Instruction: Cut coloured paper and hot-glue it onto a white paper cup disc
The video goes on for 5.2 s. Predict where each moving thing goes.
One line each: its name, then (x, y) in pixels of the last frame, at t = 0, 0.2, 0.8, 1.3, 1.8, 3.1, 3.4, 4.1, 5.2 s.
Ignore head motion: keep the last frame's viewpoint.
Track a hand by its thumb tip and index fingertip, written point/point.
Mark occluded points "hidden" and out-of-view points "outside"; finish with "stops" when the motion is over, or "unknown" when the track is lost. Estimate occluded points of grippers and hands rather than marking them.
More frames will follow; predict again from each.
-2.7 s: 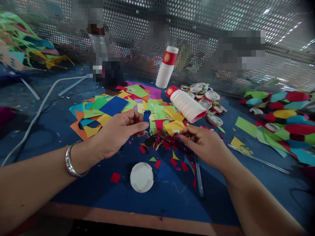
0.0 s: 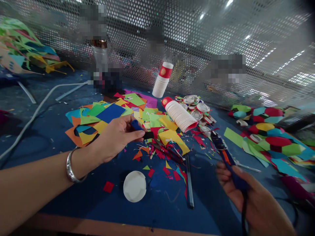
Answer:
blue paper strip: (136, 125) (138, 128) (144, 136) (147, 141) (147, 142) (146, 139) (145, 138) (149, 139) (162, 141)
small black paper piece: (148, 135) (149, 138) (152, 147) (153, 151) (153, 150) (155, 150) (154, 149) (155, 150) (156, 157)
blue hot glue gun: (226, 156) (224, 161) (197, 172) (191, 175) (191, 176) (213, 162) (216, 149) hidden (195, 145)
left hand: (146, 131)/(143, 127) (148, 136)/(143, 131) (150, 145)/(145, 141) (150, 148)/(147, 143) (149, 149)/(147, 144) (153, 148)/(147, 144) (153, 146)/(149, 142) (153, 146)/(149, 142) (154, 156)/(157, 141)
right hand: (229, 168)/(226, 164) (227, 170)/(223, 165) (183, 180)/(183, 189) (181, 183)/(173, 177) (179, 182)/(173, 172) (198, 169)/(203, 187) (205, 149)/(208, 159) unknown

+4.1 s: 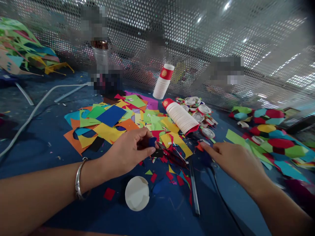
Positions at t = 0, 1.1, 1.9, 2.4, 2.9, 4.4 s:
blue paper strip: (152, 142) (166, 144) (163, 149) (163, 148) (161, 147) (157, 139)
small black paper piece: (158, 153) (160, 161) hidden hidden hidden (160, 151)
left hand: (156, 150)/(152, 145) (158, 161)/(160, 145) (156, 155)/(158, 140) (157, 158)/(156, 135) (157, 156)/(158, 134) (163, 148)/(153, 147)

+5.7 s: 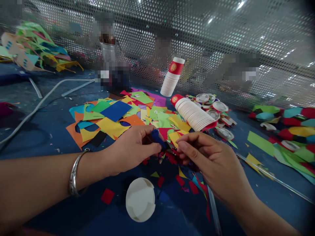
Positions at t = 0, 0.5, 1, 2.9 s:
blue paper strip: (158, 138) (157, 148) (158, 151) (168, 176)
small black paper piece: (168, 149) (173, 153) (172, 151) (190, 206)
left hand: (165, 148)/(163, 145) (165, 150)/(169, 148) (168, 134)/(168, 142) (187, 209)/(183, 195)
right hand: (178, 142)/(176, 146) (179, 141)/(176, 155) (177, 143)/(178, 152) (192, 172)/(186, 172)

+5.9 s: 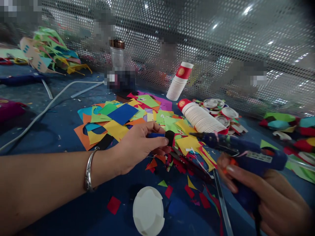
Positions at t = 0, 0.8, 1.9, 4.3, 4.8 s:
blue paper strip: (156, 136) (156, 136) (159, 147) (158, 140) (155, 137)
small black paper piece: (169, 138) (170, 139) (172, 147) (171, 144) (169, 139)
blue hot glue gun: (246, 156) (256, 157) (234, 169) (245, 154) (227, 160)
left hand: (170, 139)/(165, 135) (169, 141)/(169, 131) (172, 154)/(172, 140) (169, 146)/(173, 137) (165, 141)/(170, 133)
right hand: (225, 165)/(229, 179) (234, 161)/(250, 192) (219, 172)/(210, 181) (230, 148)/(234, 164) (229, 156)/(239, 169)

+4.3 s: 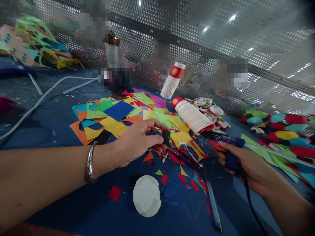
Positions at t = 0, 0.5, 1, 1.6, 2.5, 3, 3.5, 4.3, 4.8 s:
blue paper strip: (154, 134) (152, 132) (153, 133) hidden hidden (166, 166) (170, 163) (177, 157) (166, 134)
small black paper piece: (166, 137) (164, 133) (165, 136) (167, 140) (171, 148) hidden hidden hidden (175, 147)
small blue paper piece: (171, 189) (171, 189) (176, 190) (181, 156) (182, 143) (181, 143) (180, 143) (180, 151) (179, 156)
blue hot glue gun: (227, 144) (213, 150) (222, 147) stops
left hand: (164, 139)/(168, 131) (161, 135)/(165, 127) (163, 137)/(166, 129) (168, 143)/(168, 133) (175, 155)/(171, 142) (179, 153)/(171, 145) (176, 151)/(173, 143) (164, 145)/(179, 150) (179, 145)/(170, 146)
right hand: (216, 140)/(219, 154) (215, 147)/(223, 158) (177, 192)/(174, 190) (183, 156)/(184, 157) (180, 145)/(183, 145) (178, 146)/(177, 145) (182, 144)/(180, 143) (181, 149)/(181, 159) (180, 148)/(179, 157)

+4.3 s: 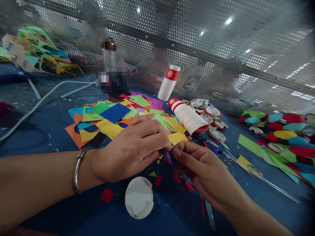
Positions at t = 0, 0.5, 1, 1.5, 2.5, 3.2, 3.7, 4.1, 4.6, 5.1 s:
blue paper strip: (168, 157) (159, 134) (158, 135) (166, 131) (165, 133) (146, 158) (146, 157) (145, 159) (149, 154) (150, 160)
small black paper piece: hidden (167, 147) (166, 145) (172, 141) (171, 144) (157, 164) (156, 162) (155, 164) (153, 157) (154, 164)
small blue paper piece: (171, 151) (171, 156) (169, 155) (178, 152) (178, 154) (166, 168) (164, 166) (164, 166) (162, 158) (163, 166)
white paper cup disc: (139, 197) (139, 197) (139, 197) (139, 197) (150, 170) (155, 164) (155, 163) (156, 165) (154, 157) (154, 165)
left hand: (156, 145)/(169, 149) (170, 145)/(162, 146) (170, 148)/(162, 148) (167, 166)/(161, 159) (144, 188)/(155, 161) (155, 189)/(163, 154) (156, 188)/(166, 156) (157, 188)/(167, 154) (159, 158)/(161, 145) (161, 164)/(161, 152)
right hand: (172, 149)/(173, 159) (172, 148)/(172, 157) (169, 150)/(169, 156) (178, 146)/(178, 151) (179, 150)/(178, 153) (165, 162)/(168, 165) (165, 163)/(169, 165) (165, 162)/(169, 165) (179, 147)/(181, 153) (191, 139)/(194, 155)

